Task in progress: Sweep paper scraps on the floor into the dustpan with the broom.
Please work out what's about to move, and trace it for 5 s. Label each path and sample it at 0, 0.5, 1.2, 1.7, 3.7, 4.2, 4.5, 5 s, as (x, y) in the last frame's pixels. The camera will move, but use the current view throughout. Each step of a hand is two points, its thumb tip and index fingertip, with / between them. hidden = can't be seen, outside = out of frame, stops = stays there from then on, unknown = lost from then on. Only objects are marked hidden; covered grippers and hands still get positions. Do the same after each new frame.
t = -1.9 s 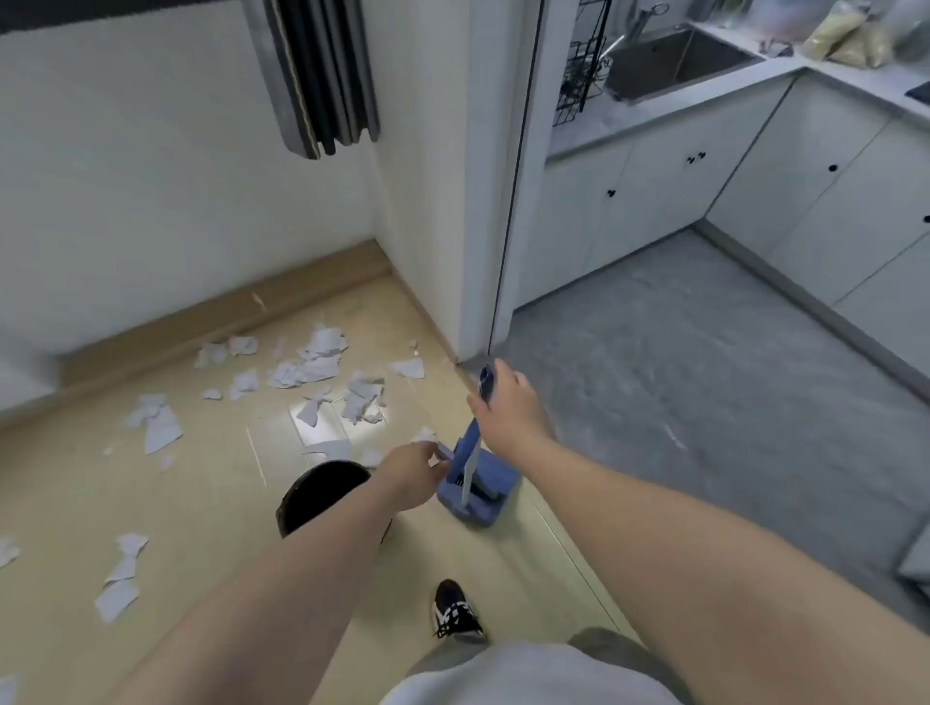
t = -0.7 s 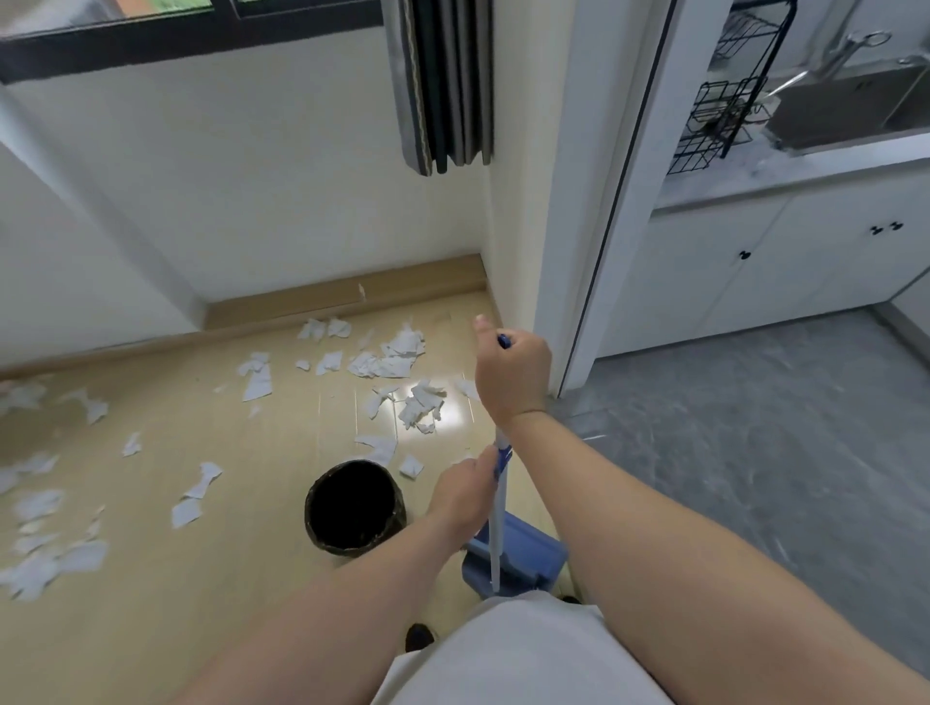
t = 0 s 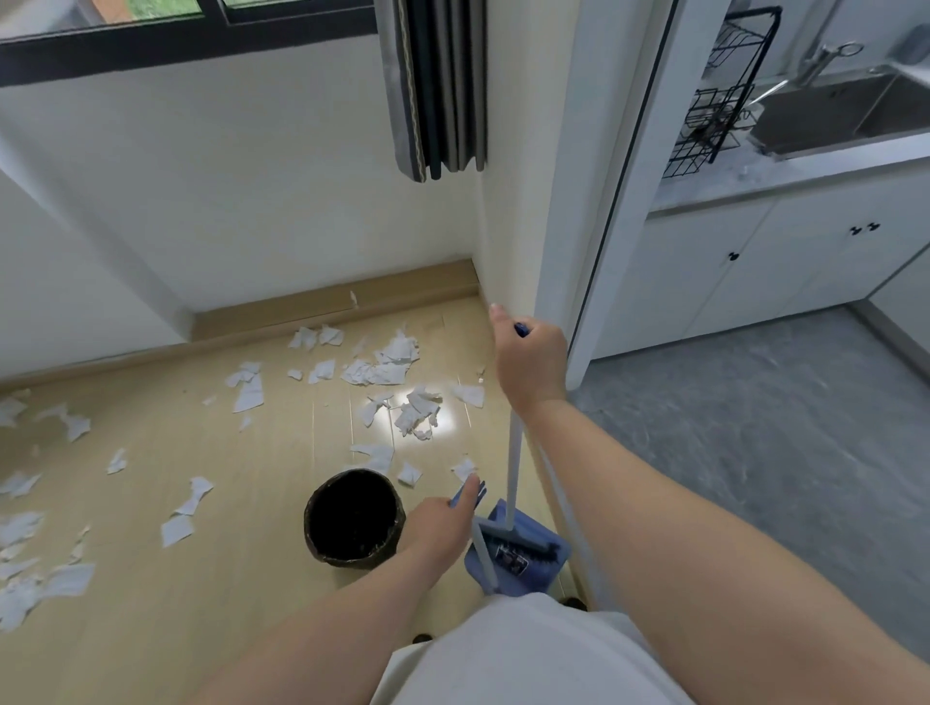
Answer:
blue broom with white handle: (513, 472) (515, 457) (546, 493) (555, 476) hidden (411, 253) (435, 273) (340, 299)
blue long-handled dustpan: (516, 554) (484, 542) (489, 540) (491, 459) (338, 223) (303, 209) (294, 221) (270, 231)
small pile of white paper scraps: (417, 413) (417, 413) (417, 413) (417, 413) (417, 413) (417, 413) (417, 413) (373, 345)
large pile of white paper scraps: (381, 363) (381, 363) (381, 363) (381, 363) (381, 363) (381, 363) (381, 363) (350, 390)
left hand: (474, 474)/(460, 530) (470, 527)/(460, 553) (455, 502)/(451, 526) (434, 425)/(434, 448) (297, 234)/(303, 253) (292, 218)/(299, 236) (279, 226)/(285, 244) (237, 242)/(243, 263)
right hand: (495, 310)/(524, 351) (519, 314)/(526, 360) (556, 417)/(551, 442) (575, 467)/(573, 466) unknown

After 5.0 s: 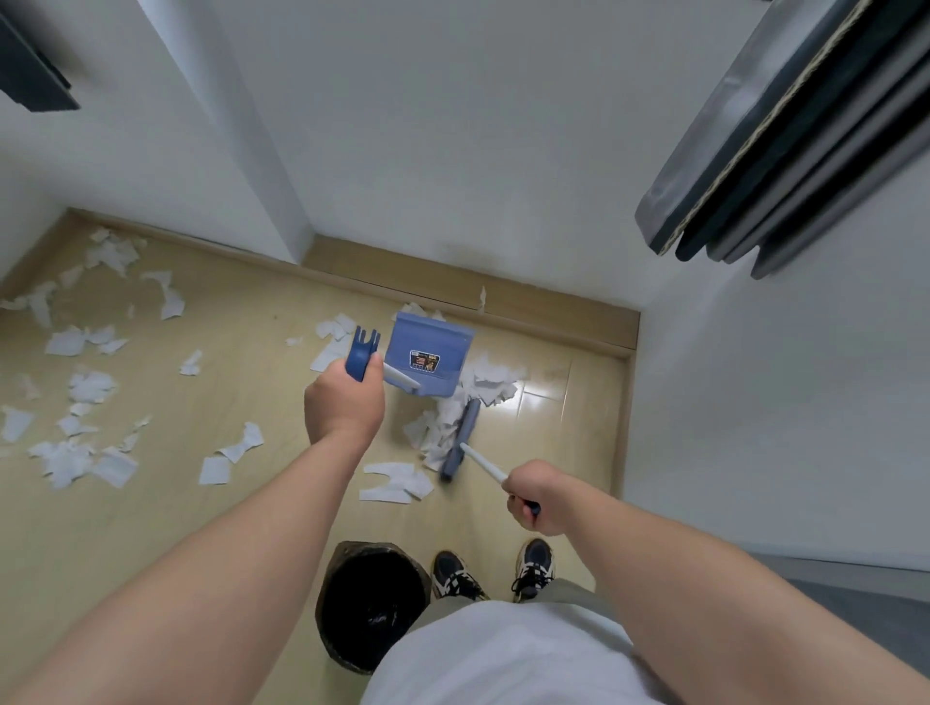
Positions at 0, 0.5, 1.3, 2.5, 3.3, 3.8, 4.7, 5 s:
blue broom with white handle: (477, 458) (441, 410) (560, 238) (549, 305) (533, 339) (531, 301) (468, 377) (430, 487)
blue long-handled dustpan: (426, 356) (338, 313) (489, 342) (475, 389) (473, 371) (471, 368) (433, 484) (404, 665)
small pile of white paper scraps: (480, 390) (486, 375) (486, 375) (486, 375) (480, 366) (472, 362) (438, 476) (409, 656)
large pile of white paper scraps: (432, 433) (391, 382) stops
left hand: (371, 349)/(367, 386) (329, 318)/(322, 353) (428, 311)/(424, 330) (451, 387)/(451, 412) (460, 376)/(460, 396) (458, 382)/(453, 413) (376, 528)/(362, 588) (333, 689)/outside
right hand: (515, 494)/(505, 499) (489, 431)/(482, 433) (566, 271)/(570, 269) (599, 327)/(586, 325) (605, 318)/(607, 327) (590, 323)/(590, 321) (489, 377)/(481, 368) (481, 452)/(484, 442)

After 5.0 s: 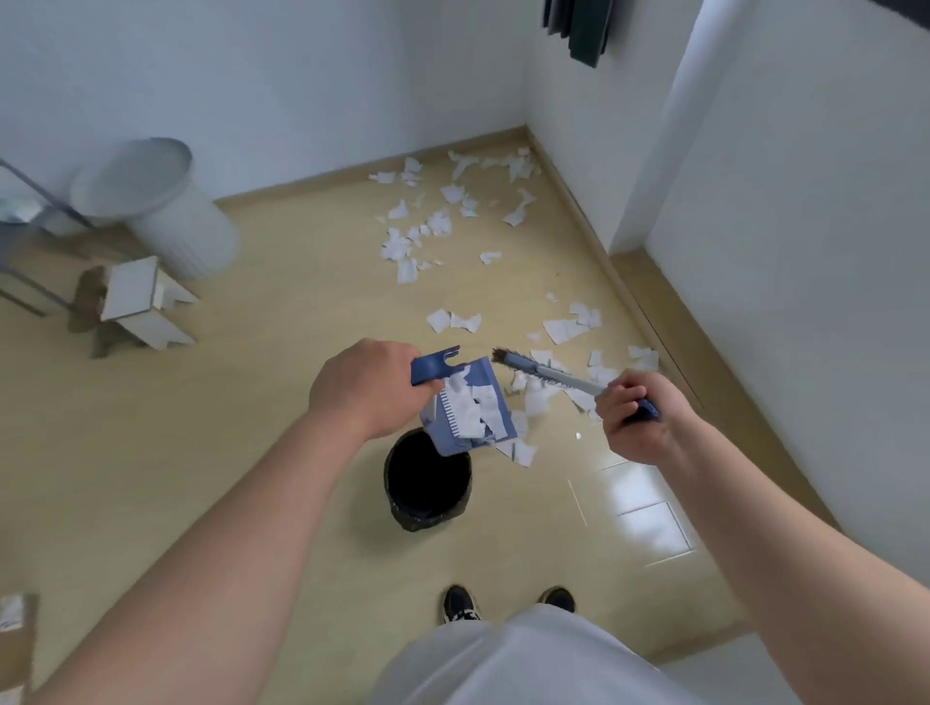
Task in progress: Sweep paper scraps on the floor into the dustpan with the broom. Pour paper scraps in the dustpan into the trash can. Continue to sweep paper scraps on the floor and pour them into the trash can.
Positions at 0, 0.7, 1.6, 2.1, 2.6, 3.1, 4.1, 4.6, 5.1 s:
blue broom with white handle: (559, 376) (546, 346) (603, 399) (596, 406) (593, 389) (573, 424) (606, 372) (705, 343) (817, 375)
blue long-handled dustpan: (466, 407) (470, 406) (534, 444) (517, 441) (494, 447) (497, 447) (502, 418) (625, 327) (708, 316)
small pile of white paper scraps: (472, 407) (425, 422) (437, 461) (455, 464) (448, 464) (456, 462) (443, 478) stops
left hand: (438, 373)/(403, 387) (418, 367)/(390, 397) (499, 386)/(479, 408) (486, 379)/(468, 399) (468, 386)/(449, 408) (474, 385)/(457, 406) (463, 335)/(453, 358) (593, 269)/(581, 285) (672, 271)/(659, 281)
right hand: (608, 394)/(616, 390) (569, 373)/(562, 362) (683, 441)/(684, 430) (691, 447)/(688, 444) (688, 431)/(685, 428) (675, 464)/(673, 462) (678, 409)/(676, 411) (753, 365)/(747, 376) (841, 375)/(848, 377)

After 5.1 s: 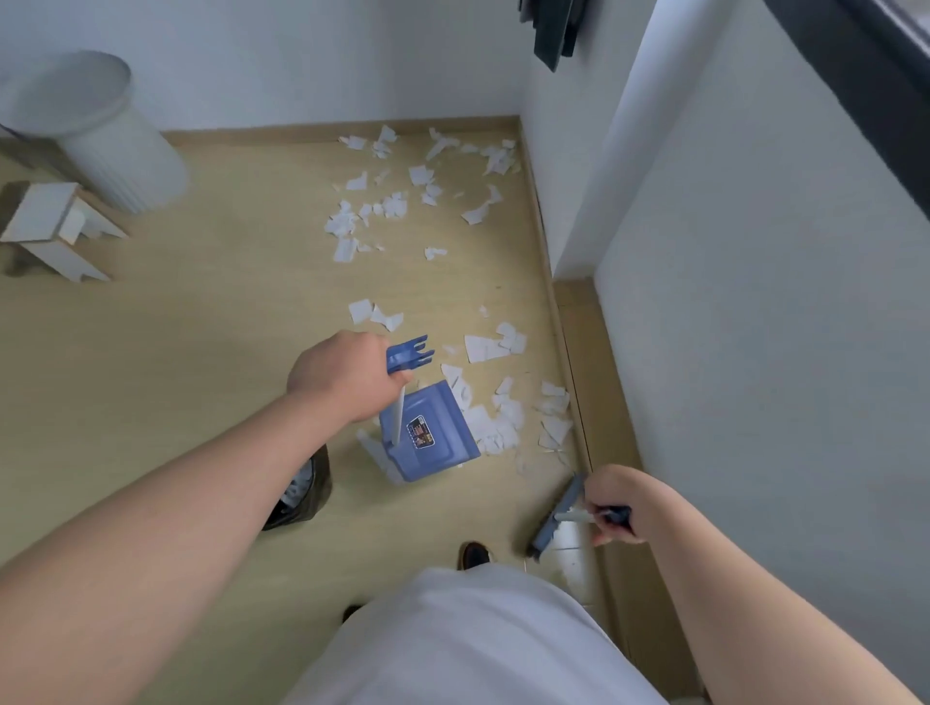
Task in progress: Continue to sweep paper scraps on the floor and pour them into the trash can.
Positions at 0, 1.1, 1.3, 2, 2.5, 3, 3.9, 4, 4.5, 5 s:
blue broom with white handle: (570, 516) (467, 348) (421, 342) (344, 382) (379, 360) (398, 419) (363, 324) (367, 317) (443, 274) (487, 242)
blue long-handled dustpan: (426, 430) (342, 299) (308, 278) (279, 239) (285, 252) (297, 271) (251, 282) (255, 285) (304, 314) (371, 313)
large pile of white paper scraps: (494, 419) (427, 361) (394, 355) (374, 330) (361, 297) (333, 296) (333, 285) (328, 279) (359, 267) (413, 253)
left hand: (403, 365)/(374, 377) (320, 279)/(303, 293) (288, 250)/(270, 265) (258, 239)/(234, 253) (272, 239)/(253, 253) (287, 249)/(269, 257) (238, 261)/(220, 272) (240, 263)/(222, 275) (284, 291)/(267, 307) (336, 301)/(323, 321)
right hand: (597, 522)/(593, 530) (496, 377)/(495, 385) (460, 374)/(461, 385) (388, 396)/(398, 399) (420, 393)/(428, 399) (361, 447)/(360, 440) (374, 348)/(373, 346) (381, 341)/(378, 341) (449, 297)/(452, 304) (514, 265)/(510, 270)

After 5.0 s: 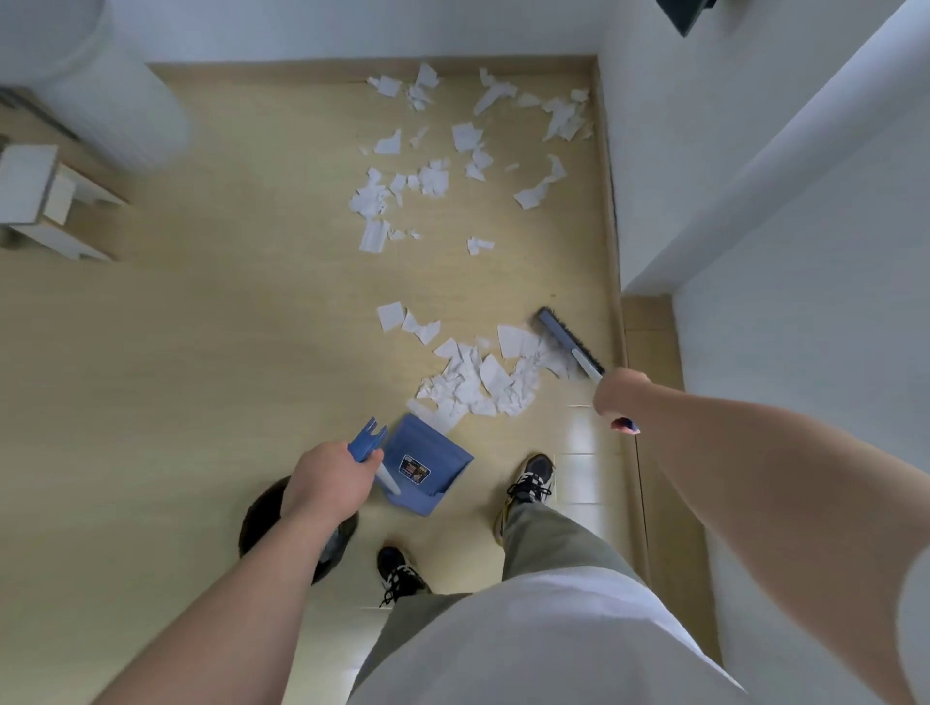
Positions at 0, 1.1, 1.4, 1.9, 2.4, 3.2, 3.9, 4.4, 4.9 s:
blue broom with white handle: (584, 362) (461, 588) (500, 578) (515, 591) (578, 595) outside outside outside outside
blue long-handled dustpan: (418, 465) (374, 581) (371, 589) (372, 594) (426, 661) outside outside outside outside
large pile of white paper scraps: (480, 378) (378, 560) (378, 555) (385, 571) (442, 640) outside outside outside outside
left hand: (371, 450)/(354, 479) (341, 549)/(319, 585) (336, 566)/(313, 602) (317, 599)/(296, 635) (319, 690)/outside outside outside outside outside
right hand: (621, 401)/(617, 419) (564, 649)/(564, 650) (570, 657)/(567, 670) (540, 655)/(541, 653) (587, 652)/(587, 644) outside outside outside outside

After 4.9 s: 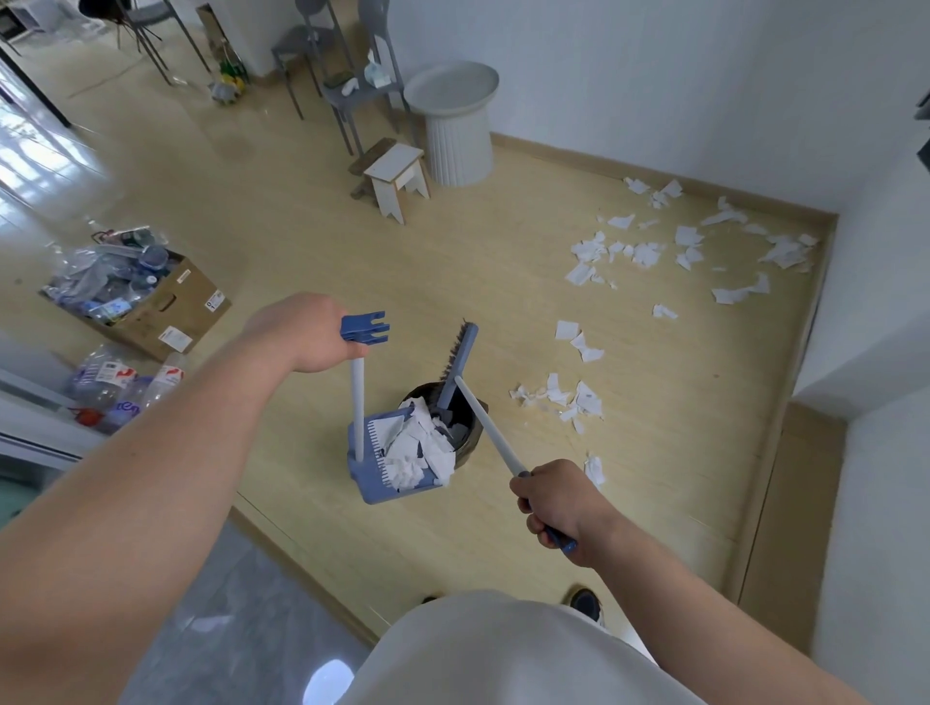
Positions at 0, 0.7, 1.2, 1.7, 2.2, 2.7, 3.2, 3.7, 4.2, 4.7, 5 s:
blue broom with white handle: (482, 416) (478, 415) (486, 406) (480, 409) (475, 425) (493, 420) (471, 423) (503, 430) (469, 432) (494, 427) (481, 417)
blue long-handled dustpan: (395, 455) (395, 448) (393, 443) (388, 423) (403, 429) (402, 425) (393, 422) (390, 422) (403, 422) (394, 419) (394, 415)
large pile of white paper scraps: (417, 448) (414, 441) (413, 441) (401, 420) (415, 433) (419, 426) (410, 429) (411, 425) (428, 431) stops
left hand: (364, 344)/(330, 348) (358, 339)/(320, 343) (355, 339)/(318, 345) (352, 324)/(324, 335) (394, 338)/(363, 339) (390, 332)/(361, 338) (392, 332)/(361, 335) (389, 336)/(358, 341) (404, 337)/(373, 342) stops
right hand: (519, 487)/(519, 499) (512, 485)/(512, 497) (519, 479)/(517, 489) (516, 483)/(515, 492) (513, 498)/(512, 506) (533, 499)/(530, 510) (513, 498)/(513, 506) (540, 505)/(535, 513) (514, 501)/(513, 510) (532, 503)/(529, 513) (522, 492)/(517, 499)

